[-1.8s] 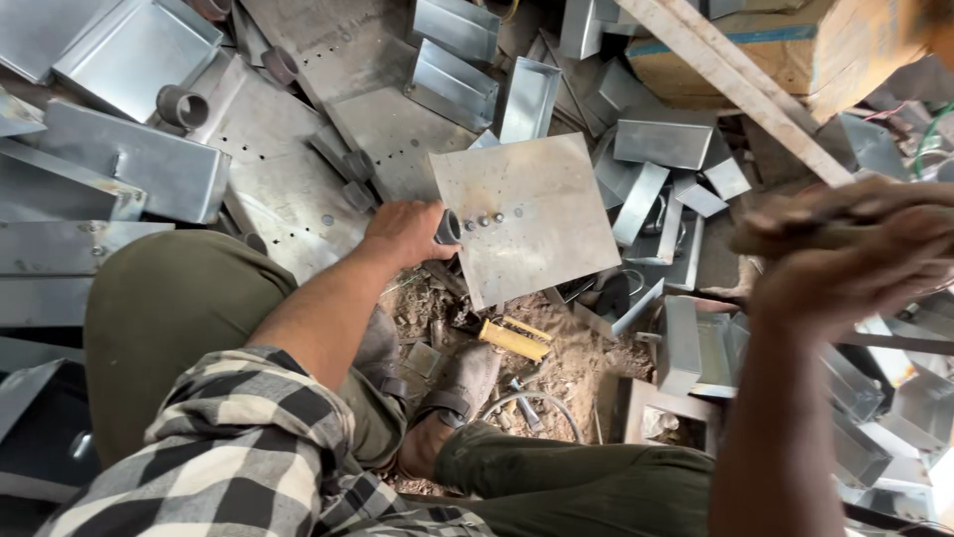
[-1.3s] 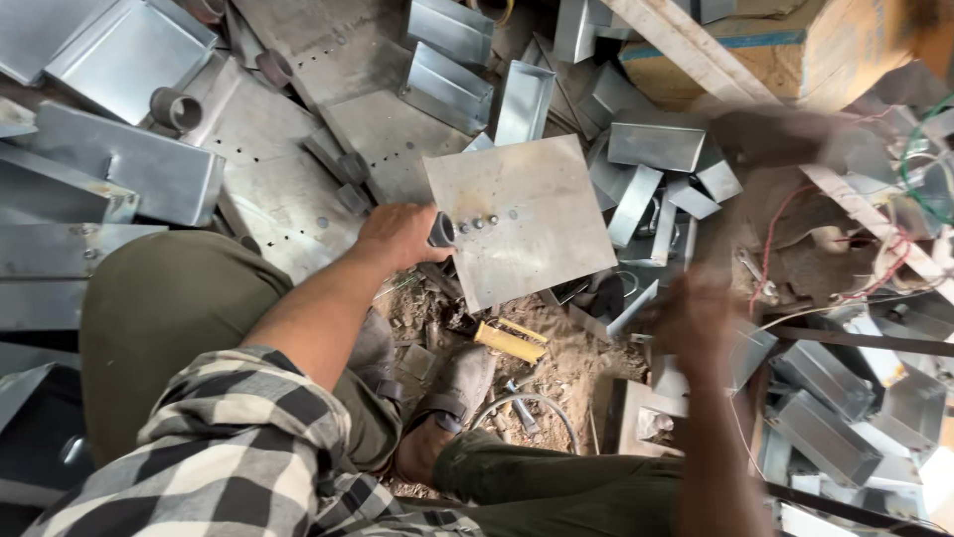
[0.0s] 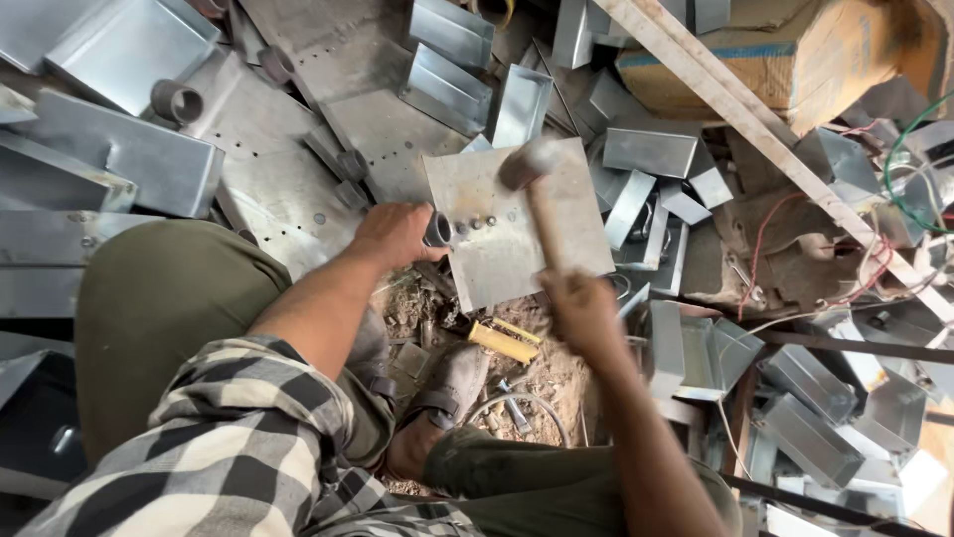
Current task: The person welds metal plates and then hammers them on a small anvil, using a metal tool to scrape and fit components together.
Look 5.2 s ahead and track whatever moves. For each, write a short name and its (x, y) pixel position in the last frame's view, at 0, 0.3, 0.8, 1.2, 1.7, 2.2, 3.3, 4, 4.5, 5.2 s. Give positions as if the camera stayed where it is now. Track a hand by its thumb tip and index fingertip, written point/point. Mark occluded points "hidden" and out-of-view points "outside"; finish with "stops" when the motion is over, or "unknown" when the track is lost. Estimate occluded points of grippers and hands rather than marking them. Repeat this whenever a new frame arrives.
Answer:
hammer with wooden handle: (541, 221) (869, 240) (688, 170) (501, 252) (882, 262) (680, 200) (489, 257) (625, 301) (561, 356) (563, 357)
right hand: (550, 281)/(558, 305) (658, 244)/(640, 259) (655, 258)/(647, 285) (506, 297)/(521, 312) (834, 244)/(789, 250) (665, 250)/(644, 265) (496, 298)/(518, 308) (606, 345)/(617, 360) (569, 386)/(590, 393) (555, 358)/(563, 344)

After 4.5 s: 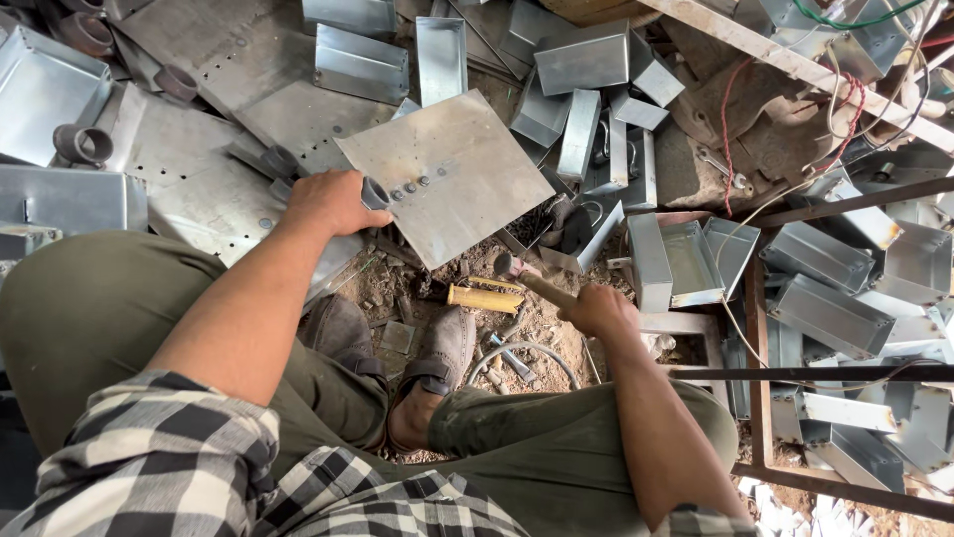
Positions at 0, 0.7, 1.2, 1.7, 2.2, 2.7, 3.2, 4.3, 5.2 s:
flat steel chisel: (513, 359) (513, 359) (513, 359) (513, 359) (493, 343) (497, 286) (516, 211) (461, 200) (447, 195)
left hand: (388, 224)/(359, 193) (396, 229)/(359, 186) (393, 218)/(364, 174) (382, 219)/(338, 195) (389, 230)/(359, 200) (407, 224)/(369, 201) (410, 229)/(376, 206) stops
right hand: (557, 314)/(581, 314) (537, 291)/(543, 277) (561, 241)/(567, 224) (490, 331)/(493, 323) (494, 346)/(496, 335) (506, 295)/(498, 281) (526, 229)/(533, 222) (467, 212)/(462, 200) (459, 214)/(454, 195)

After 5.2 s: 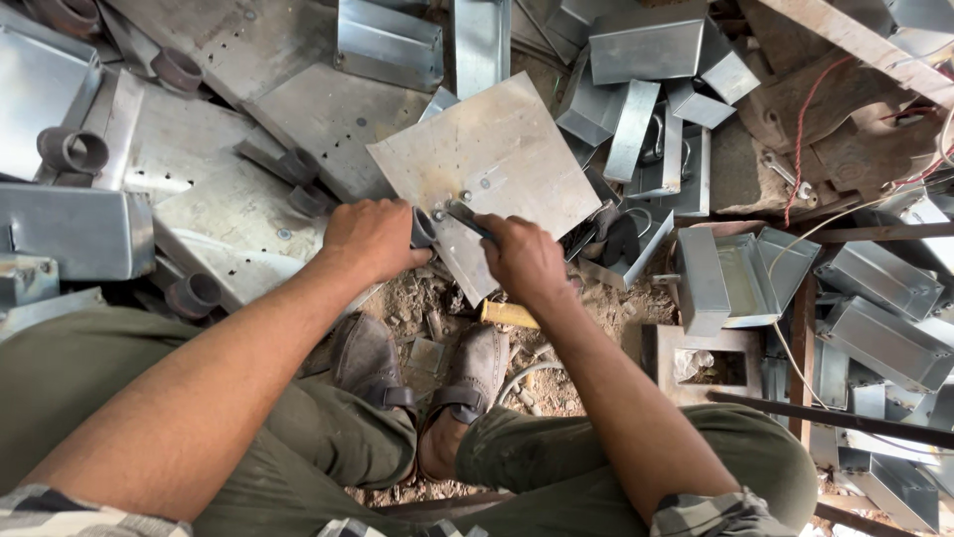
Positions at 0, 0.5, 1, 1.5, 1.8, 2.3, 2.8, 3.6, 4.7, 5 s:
flat steel chisel: (475, 224) (482, 219) (485, 191) (493, 178) (500, 174) (471, 198) (481, 183) (441, 173) (457, 172) (504, 204)
right hand: (488, 240)/(482, 218) (494, 232)/(493, 214) (502, 200)/(495, 189) (503, 198)/(496, 183) (515, 188)/(512, 179) (494, 205)/(488, 190) (495, 199)/(491, 182) (471, 182)/(461, 170) (479, 178)/(474, 166) (516, 208)/(509, 196)

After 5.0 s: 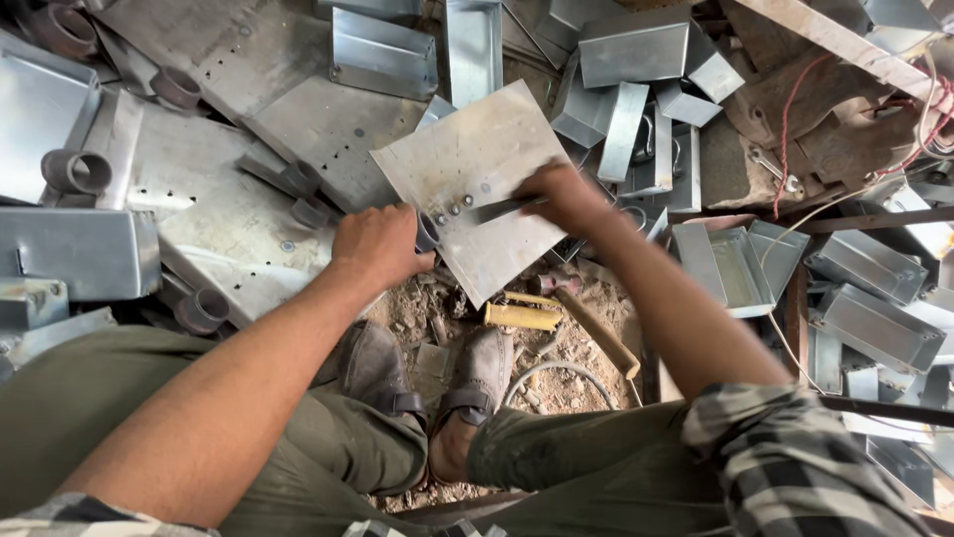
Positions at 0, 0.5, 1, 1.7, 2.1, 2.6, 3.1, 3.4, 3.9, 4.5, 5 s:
square metal hoe blade with riveted socket: (480, 189) (484, 190) (488, 198) (489, 191) (489, 194) (489, 196) (492, 201) (491, 206) (494, 209) (489, 227) (494, 239)
flat steel chisel: (507, 207) (525, 223) (464, 241) (486, 261) (485, 265) (499, 234) (474, 228) (459, 239) (479, 242) (616, 185) (533, 234)
left hand: (431, 264)/(400, 231) (430, 261)/(400, 229) (434, 260)/(400, 225) (435, 260)/(401, 224) (434, 264)/(401, 231) (430, 267)/(398, 232) (430, 274)/(397, 237) (430, 270)/(398, 234) (428, 263)/(395, 222) (465, 243)/(423, 217) (453, 253)/(428, 207)
right hand: (517, 210)/(509, 199) (552, 231)/(546, 220) (481, 253)/(478, 240) (493, 269)/(492, 258) (497, 275)/(494, 258) (504, 241)/(495, 231) (494, 225)/(484, 217) (491, 231)/(480, 223) (500, 246)/(490, 236) (620, 217)/(623, 197) (535, 268)/(538, 245)

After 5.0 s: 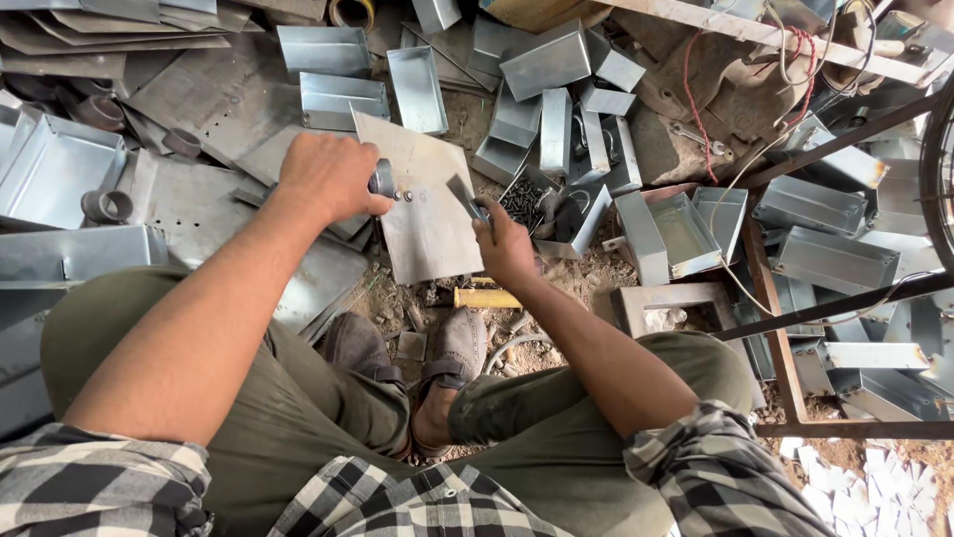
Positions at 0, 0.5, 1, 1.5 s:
square metal hoe blade with riveted socket: (420, 198) (427, 203) (448, 131) (421, 107)
flat steel chisel: (468, 201) (500, 203) (621, 139) (564, 162)
left hand: (385, 214)/(359, 179) (388, 206)/(355, 162) (414, 94)/(360, 103) (344, 76)/(329, 114)
right hand: (474, 230)/(476, 213) (489, 212)/(491, 191) (631, 161)/(634, 144) (578, 177)/(580, 162)

